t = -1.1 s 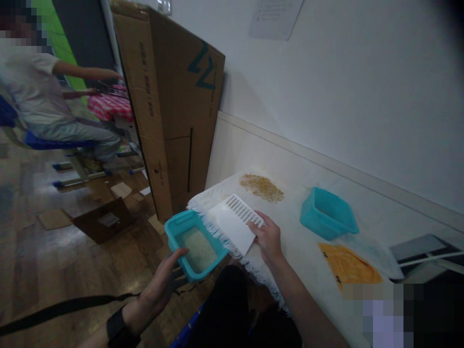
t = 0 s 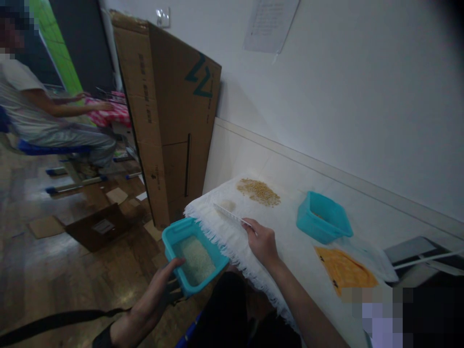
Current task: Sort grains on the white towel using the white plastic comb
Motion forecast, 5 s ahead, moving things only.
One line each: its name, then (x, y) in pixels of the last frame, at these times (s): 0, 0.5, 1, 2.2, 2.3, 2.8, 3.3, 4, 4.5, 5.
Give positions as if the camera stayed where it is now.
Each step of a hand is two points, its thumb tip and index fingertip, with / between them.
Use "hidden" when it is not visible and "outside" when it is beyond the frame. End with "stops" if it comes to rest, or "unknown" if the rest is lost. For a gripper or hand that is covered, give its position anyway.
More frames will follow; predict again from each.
white plastic comb: (232, 217) (225, 224) (230, 222) (243, 249) (247, 241) (241, 240) (240, 228) (231, 216) (247, 206) (236, 210)
right hand: (246, 223)/(240, 221) (237, 230)/(229, 226) (245, 233)/(237, 227) (257, 244)/(260, 233) (259, 239)/(264, 229) (253, 237)/(257, 227) (249, 228)/(254, 219) (240, 215)/(244, 206) (255, 208)/(260, 199) (244, 212)/(246, 208)

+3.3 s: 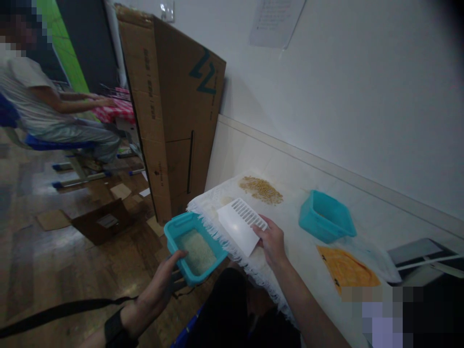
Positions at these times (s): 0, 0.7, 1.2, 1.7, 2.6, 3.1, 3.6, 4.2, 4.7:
white plastic comb: (241, 225) (233, 213) (249, 203) (238, 207) (243, 193) (234, 209) (235, 203) (227, 216) (249, 233)
small pile of white rice: (228, 200) (228, 200) (228, 200) (228, 200) (228, 200) (233, 205) (233, 209) stops
right hand: (251, 225)/(256, 216) (242, 212)/(247, 203) (257, 206)/(262, 197) (246, 209)/(248, 205) (253, 198)/(248, 192) (249, 218)/(237, 210) (248, 214)/(239, 205) (246, 227)/(232, 216) (271, 249)/(257, 235)

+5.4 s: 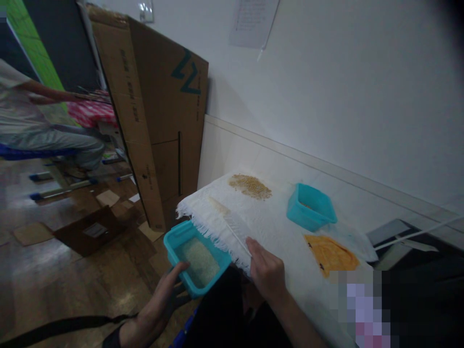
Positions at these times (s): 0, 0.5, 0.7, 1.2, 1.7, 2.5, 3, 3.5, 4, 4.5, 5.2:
white plastic comb: (236, 237) (242, 239) (263, 215) (252, 235) (249, 238) (245, 232) (238, 229) (235, 221) (232, 223) (245, 218) (258, 224)
right hand: (260, 255)/(245, 238) (261, 250)/(252, 237) (270, 217)/(276, 207) (264, 235)/(268, 225) (259, 238)/(263, 228) (257, 231)/(262, 221) (249, 228)/(254, 217) (247, 218)/(252, 208) (244, 220)/(248, 209) (254, 219)/(261, 209) (266, 224)/(272, 216)

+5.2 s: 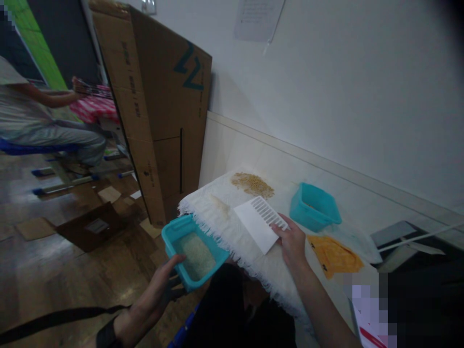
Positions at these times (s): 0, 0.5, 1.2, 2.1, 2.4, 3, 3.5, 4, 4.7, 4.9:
white plastic comb: (260, 223) (256, 229) (247, 228) (233, 223) (245, 214) (252, 223) (248, 227) (242, 232) (234, 230) (241, 218)
right hand: (269, 224)/(275, 215) (265, 230)/(272, 220) (257, 228)/(262, 217) (243, 223)/(248, 212) (255, 217)/(261, 207) (261, 223)/(267, 214) (258, 227)/(264, 217) (254, 231)/(260, 220) (246, 229)/(252, 218) (251, 218)/(257, 208)

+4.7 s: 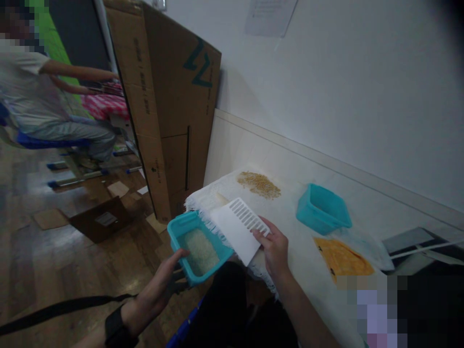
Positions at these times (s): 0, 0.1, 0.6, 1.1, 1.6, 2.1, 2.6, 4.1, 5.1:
white plastic comb: (240, 229) (248, 217) (243, 214) (236, 215) (258, 208) (256, 216) (252, 223) (248, 227) (238, 213)
right hand: (253, 228)/(259, 217) (258, 218)/(264, 208) (253, 215)/(258, 205) (247, 214)/(252, 203) (266, 209)/(274, 200) (266, 217)/(272, 208) (262, 224)/(268, 214) (258, 227)/(263, 216) (248, 213)/(253, 202)

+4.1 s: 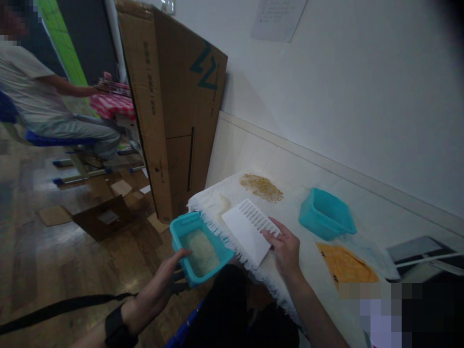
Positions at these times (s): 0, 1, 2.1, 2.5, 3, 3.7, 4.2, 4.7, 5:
teal plastic container with rice: hidden (197, 245) (195, 244) (196, 244) (197, 246) (191, 243) (191, 241) stops
white plastic comb: (251, 230) (240, 215) (253, 212) (253, 219) (248, 227) (246, 220) (242, 222) (241, 203) (239, 206)
right hand: (261, 230)/(266, 218) (251, 215)/(256, 205) (262, 212)/(268, 203) (261, 220)/(268, 210) (258, 226)/(263, 216) (256, 219)/(262, 209) (249, 223)/(256, 212) (251, 204)/(256, 193) (247, 206)/(252, 195)

